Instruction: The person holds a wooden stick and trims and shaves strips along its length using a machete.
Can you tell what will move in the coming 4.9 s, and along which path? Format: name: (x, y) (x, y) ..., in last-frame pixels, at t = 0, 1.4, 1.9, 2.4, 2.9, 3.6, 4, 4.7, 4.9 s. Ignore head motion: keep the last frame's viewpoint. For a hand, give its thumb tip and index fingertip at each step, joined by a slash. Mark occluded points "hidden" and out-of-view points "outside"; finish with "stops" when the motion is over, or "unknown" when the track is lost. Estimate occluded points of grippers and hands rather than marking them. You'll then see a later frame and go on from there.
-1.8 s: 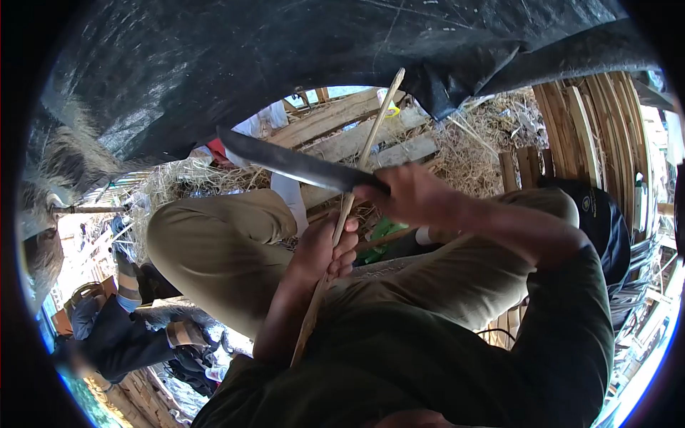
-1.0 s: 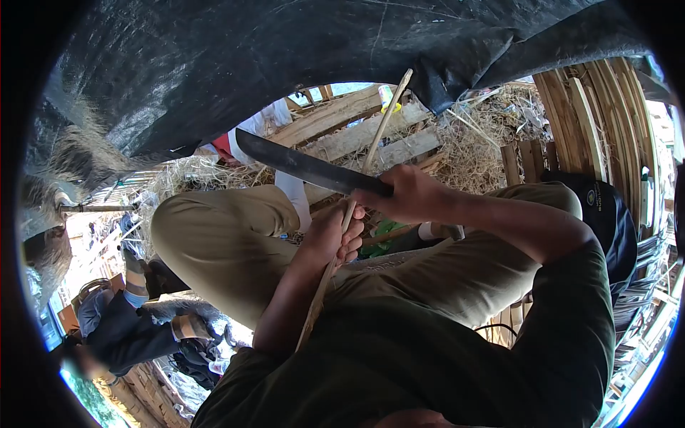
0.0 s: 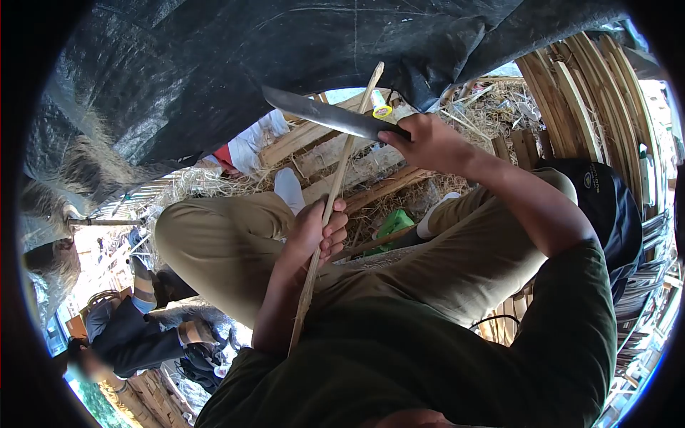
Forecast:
long thin wooden stick: (331, 199) (331, 190) (333, 189) (329, 192) (329, 194) (355, 204) (352, 216) (334, 201) (340, 202)
dark-bladed machete: (359, 124) (353, 114) (366, 99) (365, 99) (351, 111) (357, 129) (390, 114) (358, 115) (386, 99)
left hand: (331, 194)/(339, 210) (320, 202)/(332, 219) (320, 197)/(332, 217) (321, 203)/(329, 219) (325, 202)/(333, 219) (350, 192)/(359, 216) (347, 203)/(357, 225) (327, 205)/(334, 221) (331, 204)/(340, 221)
right hand: (385, 137)/(402, 140) (372, 125)/(390, 133) (380, 108)/(399, 115) (376, 110)/(393, 114) (370, 120)/(392, 127) (386, 137)/(408, 138) (409, 129)/(427, 130) (381, 119)/(403, 127) (395, 104)/(408, 109)

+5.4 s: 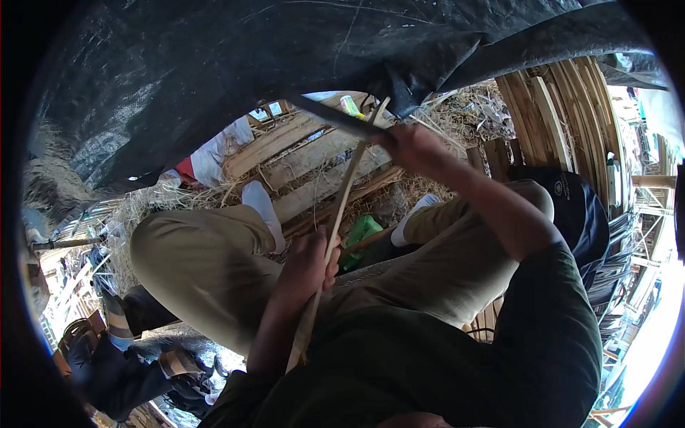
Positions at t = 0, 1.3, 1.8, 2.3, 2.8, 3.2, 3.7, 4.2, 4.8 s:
long thin wooden stick: (335, 225) (335, 225) (332, 217) (334, 223) (334, 218) (330, 212) (336, 213) (339, 212) (340, 208)
dark-bladed machete: (356, 126) (368, 110) (336, 144) (341, 142) (355, 127) (337, 144) (340, 140) (343, 141) (330, 167)
left hand: (321, 227)/(339, 248) (323, 227)/(341, 247) (329, 228)/(336, 243) (323, 220)/(337, 242) (324, 215)/(339, 236) (328, 216)/(336, 231) (335, 213)/(342, 230) (334, 216)/(345, 233) (336, 206)/(347, 222)
right hand: (377, 139)/(393, 141) (382, 121)/(395, 130) (360, 162)/(381, 169) (365, 156)/(387, 160) (373, 140)/(387, 148) (357, 166)/(372, 166) (368, 148)/(381, 150) (370, 168)/(390, 155) (359, 182)/(376, 190)

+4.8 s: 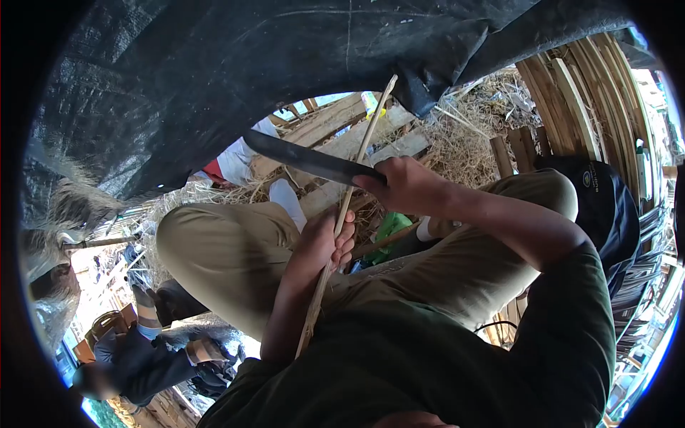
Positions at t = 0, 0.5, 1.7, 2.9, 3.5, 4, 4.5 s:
long thin wooden stick: (344, 208) (350, 211) (375, 236) stops
dark-bladed machete: (334, 168) (351, 156) (391, 162) (388, 159) stops
left hand: (340, 205)/(351, 221) (346, 197)/(359, 222) (378, 213)/(372, 215) (377, 216)/(386, 214) (372, 214)/(377, 212) (369, 213)/(380, 210) (379, 210)/(383, 209)
right hand: (362, 182)/(383, 188) (371, 170)/(392, 188) (382, 192)/(393, 202) stops

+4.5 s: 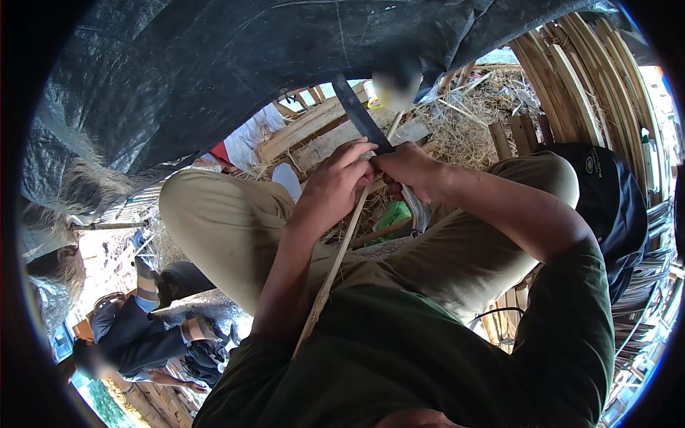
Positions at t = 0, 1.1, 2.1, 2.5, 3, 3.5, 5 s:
long thin wooden stick: (358, 210) (365, 197) (327, 176) (322, 173) (319, 168) (320, 160) (322, 158)
dark-bladed machete: (370, 129) (379, 128) (354, 98) (330, 109) (328, 113) (309, 144) (361, 64)
left hand: (361, 177)/(364, 176) (339, 224)/(354, 242) (331, 165)/(339, 168) (329, 154)/(335, 162) (324, 154)/(330, 164) (322, 154)/(329, 165) (325, 161)/(327, 170)
right hand: (371, 163)/(380, 174) (370, 156)/(379, 167) (381, 122)/(383, 121) (387, 135)/(402, 124) (375, 128)/(394, 120) (353, 147)/(386, 150) (409, 86)/(401, 75)

